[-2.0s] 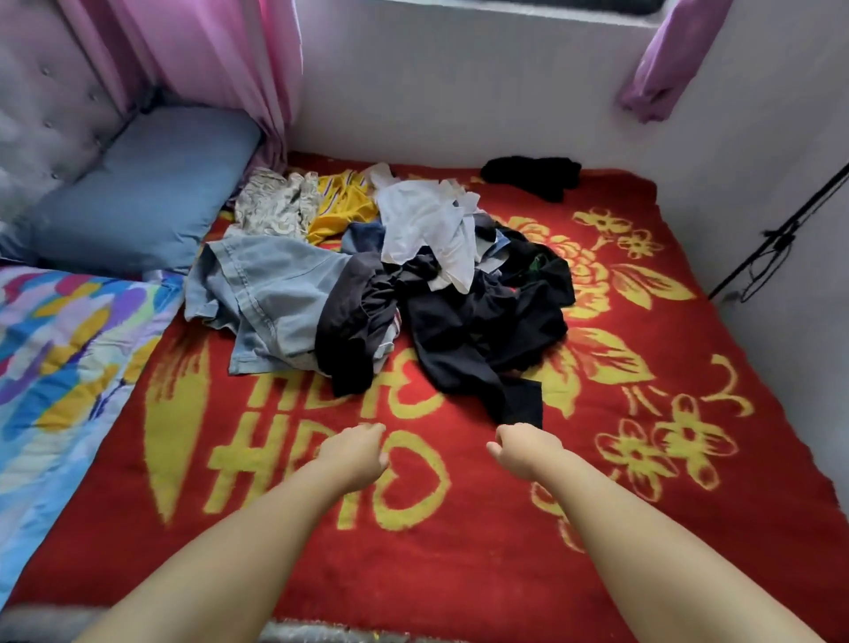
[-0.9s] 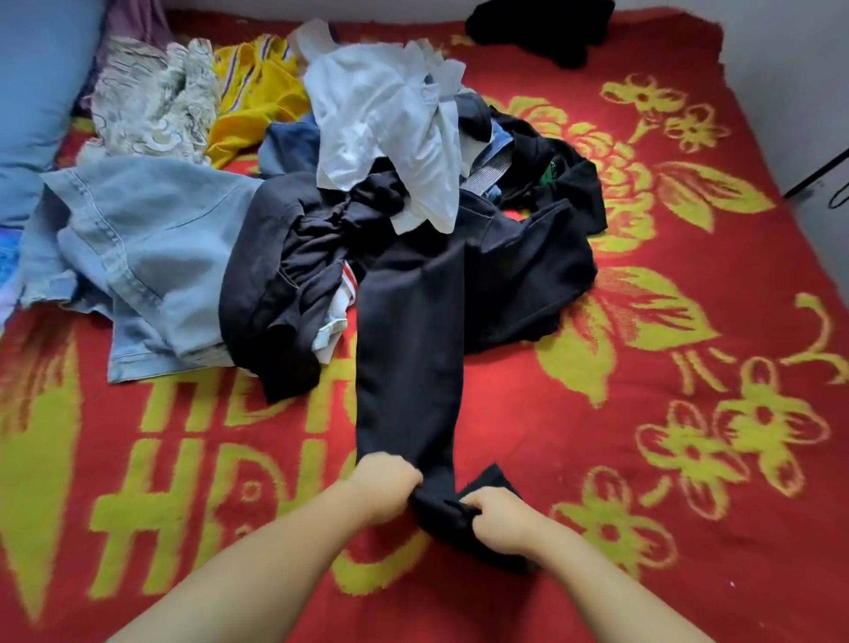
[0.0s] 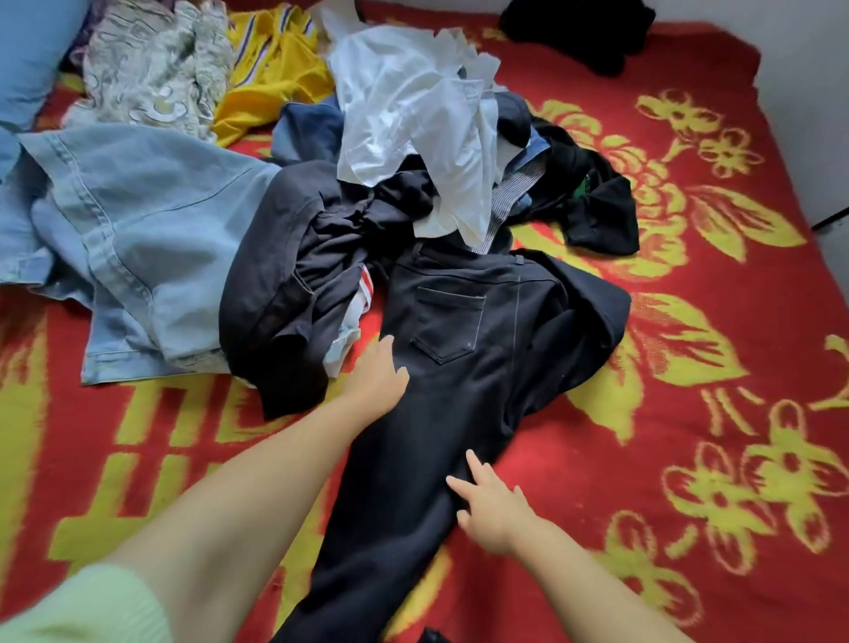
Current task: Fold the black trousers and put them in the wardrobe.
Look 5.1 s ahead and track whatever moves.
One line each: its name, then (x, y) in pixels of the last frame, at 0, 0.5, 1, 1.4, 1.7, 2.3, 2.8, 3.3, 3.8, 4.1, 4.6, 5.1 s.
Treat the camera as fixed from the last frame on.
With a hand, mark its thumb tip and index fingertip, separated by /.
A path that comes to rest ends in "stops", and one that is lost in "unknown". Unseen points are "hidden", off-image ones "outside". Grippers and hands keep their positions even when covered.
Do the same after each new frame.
black trousers: (458, 378) (468, 384) (467, 456) (407, 414) (442, 530) (468, 559) (578, 544) (597, 563) (548, 530) (555, 560) (507, 554) (537, 530)
left hand: (401, 366)/(384, 335) (439, 340)/(432, 318) (408, 492)/(385, 436) (385, 521)/(372, 442) outside (487, 539)/(482, 486) (472, 558)/(492, 506) (437, 363)/(447, 351) (281, 419)/(275, 427) (308, 469)/(336, 424) (254, 407)/(222, 404) (334, 590)/(365, 564)
right hand: (459, 507)/(447, 473) (476, 440)/(483, 411) (413, 381)/(414, 408) (667, 411)/(648, 366) outside (589, 515)/(607, 511) (788, 579)/(817, 536) (518, 451)/(513, 425) (549, 422)/(543, 394) (485, 471)/(479, 430) (473, 500)/(459, 467) (355, 589)/(361, 580)

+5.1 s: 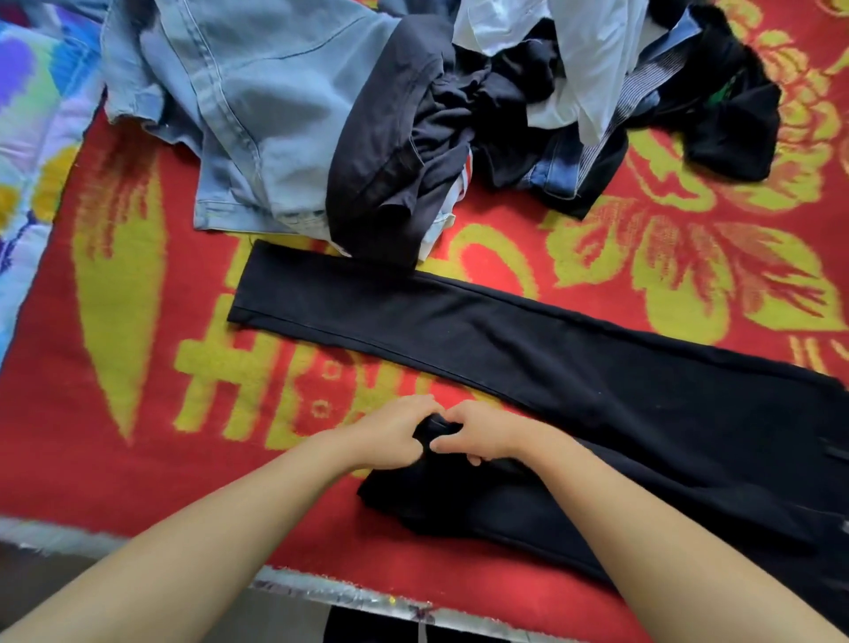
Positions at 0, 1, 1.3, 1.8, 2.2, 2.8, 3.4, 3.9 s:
black trousers: (597, 431) (521, 421) (513, 421) (488, 457) (514, 462) (662, 513) (601, 507) (564, 488)
left hand: (411, 442)/(437, 429) (286, 291)/(300, 261) (299, 281)/(300, 255) (221, 379)/(228, 389) (433, 446)/(427, 423) (704, 419)/(725, 400) (680, 607)/(730, 599) (527, 538)/(517, 489)
right hand: (430, 444)/(433, 439) (524, 337)/(518, 312) (532, 320)/(537, 301) (525, 474)/(535, 463) (579, 460)/(561, 436) outside/(845, 390) outside/(821, 610) (815, 568)/(805, 558)

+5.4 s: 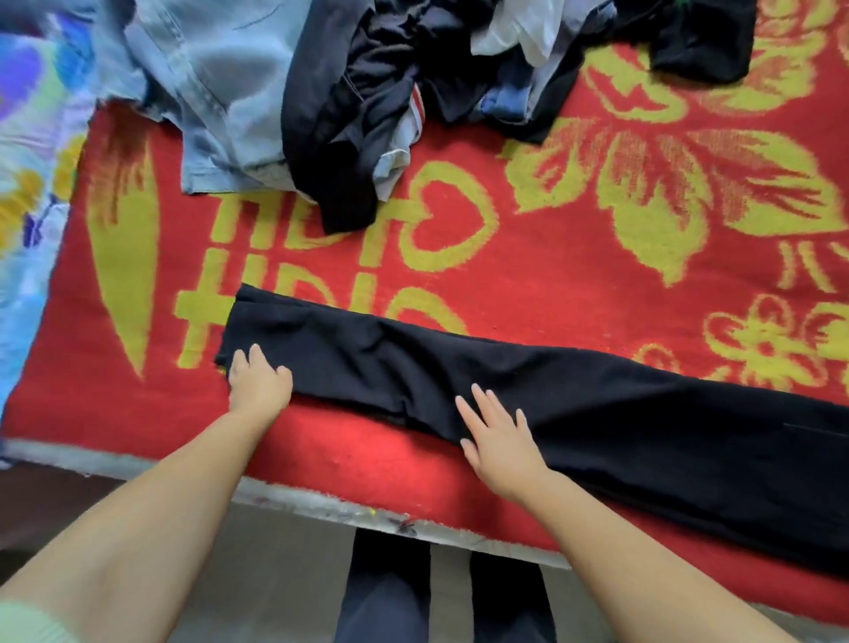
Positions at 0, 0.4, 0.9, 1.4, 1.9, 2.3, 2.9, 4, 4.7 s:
black trousers: (531, 404) (468, 390) (460, 383) (542, 402) (584, 417) (616, 424) (715, 448) (842, 493) (793, 468)
left hand: (277, 367)/(250, 346) (226, 305)/(226, 308) (256, 320)/(249, 316) (410, 372)/(415, 344) (404, 386)/(395, 326) (411, 367)/(408, 345) (610, 423)/(596, 370) (839, 505)/(845, 446) (762, 402)/(754, 363)
right hand: (465, 433)/(461, 390) (404, 420)/(417, 366) (336, 402)/(329, 357) (448, 346)/(445, 352) (453, 435)/(465, 382) (466, 407)/(483, 389) (700, 437)/(730, 403) outside outside

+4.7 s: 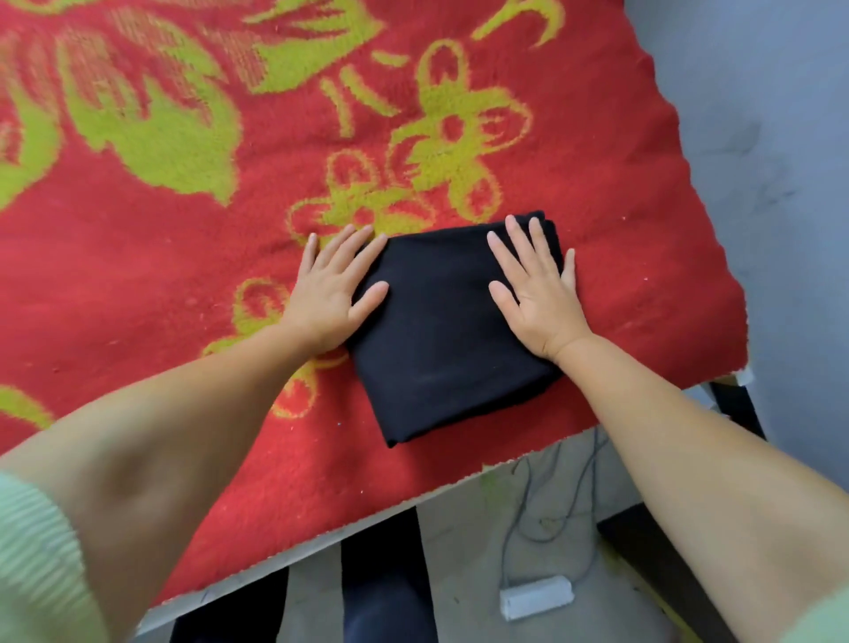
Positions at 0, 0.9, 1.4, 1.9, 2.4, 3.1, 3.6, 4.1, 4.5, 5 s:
black trousers: (454, 325) (440, 339) (245, 374) hidden hidden hidden hidden hidden outside outside
left hand: (383, 278)/(377, 235) (454, 406)/(453, 326) (352, 357)/(357, 271) outside unknown
right hand: (493, 280)/(489, 233) (536, 372)/(488, 311) (479, 296)/(400, 243) outside unknown

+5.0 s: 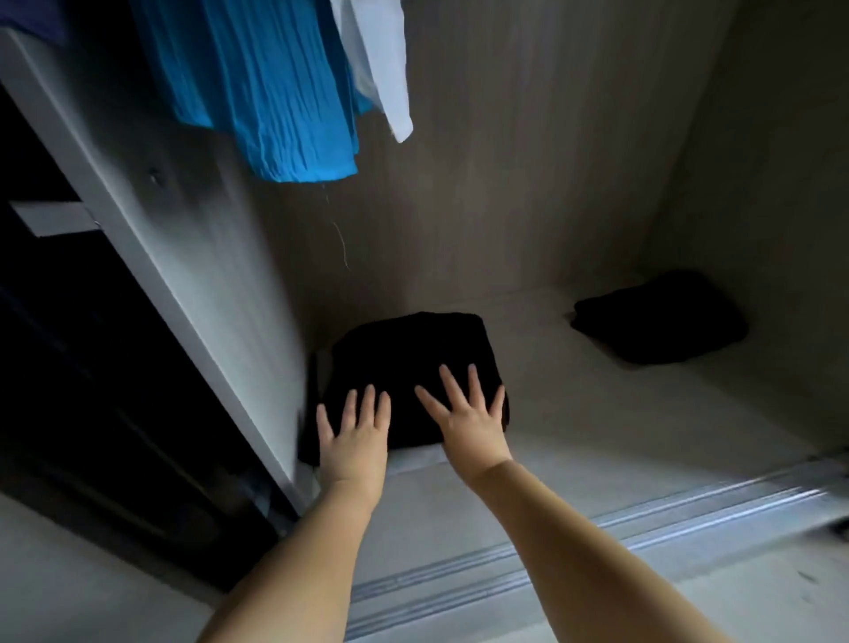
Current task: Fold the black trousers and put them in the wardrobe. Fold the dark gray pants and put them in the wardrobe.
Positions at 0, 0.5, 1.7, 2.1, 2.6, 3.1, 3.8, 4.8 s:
black trousers: (409, 378) (413, 304) (463, 276) (463, 276) (463, 276) (463, 276) hidden hidden
left hand: (369, 428)/(381, 381) (365, 300)/(378, 267) (491, 467)/(502, 420) outside unknown
right hand: (455, 424)/(420, 374) (452, 282)/(424, 247) (547, 472)/(543, 421) outside unknown

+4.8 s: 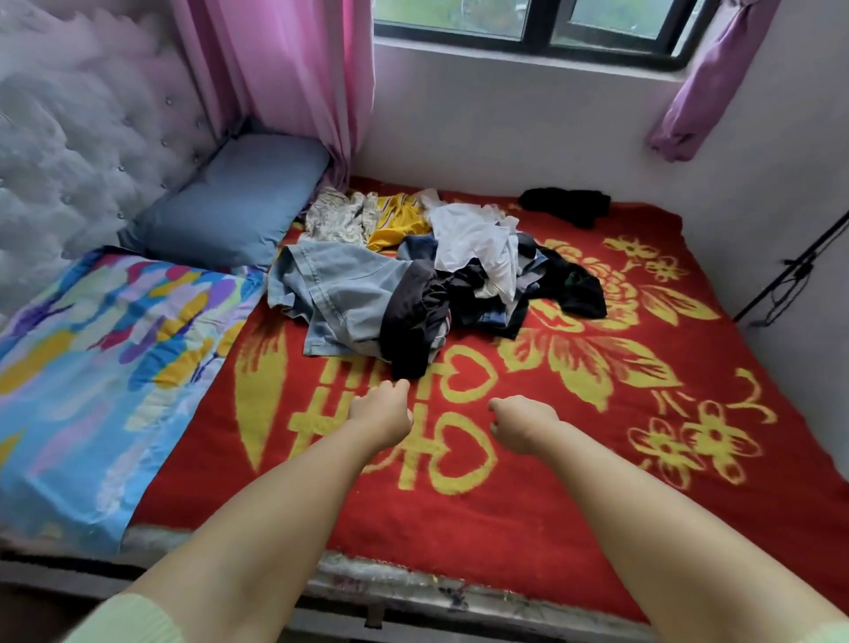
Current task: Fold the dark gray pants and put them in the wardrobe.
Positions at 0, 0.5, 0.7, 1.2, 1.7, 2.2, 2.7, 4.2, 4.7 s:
dark gray garment: (418, 316) (418, 316) (418, 316) (425, 301) (452, 301) (490, 299) (484, 317) (524, 294) (519, 266)
left hand: (407, 404)/(403, 392) (393, 341)/(389, 330) (404, 333)/(391, 306) (407, 324)/(407, 327) (435, 333)/(429, 333) (483, 306)/(493, 304) (547, 180)/(559, 185) (425, 132)/(427, 169) (520, 129)/(538, 120)
right hand: (494, 415)/(493, 406) (434, 333)/(434, 327) (418, 315)/(428, 296) (427, 311)/(428, 312) (460, 314)/(454, 311) (492, 278)/(497, 273) (504, 267)/(497, 250) (622, 173)/(618, 190) (516, 159)/(510, 134)

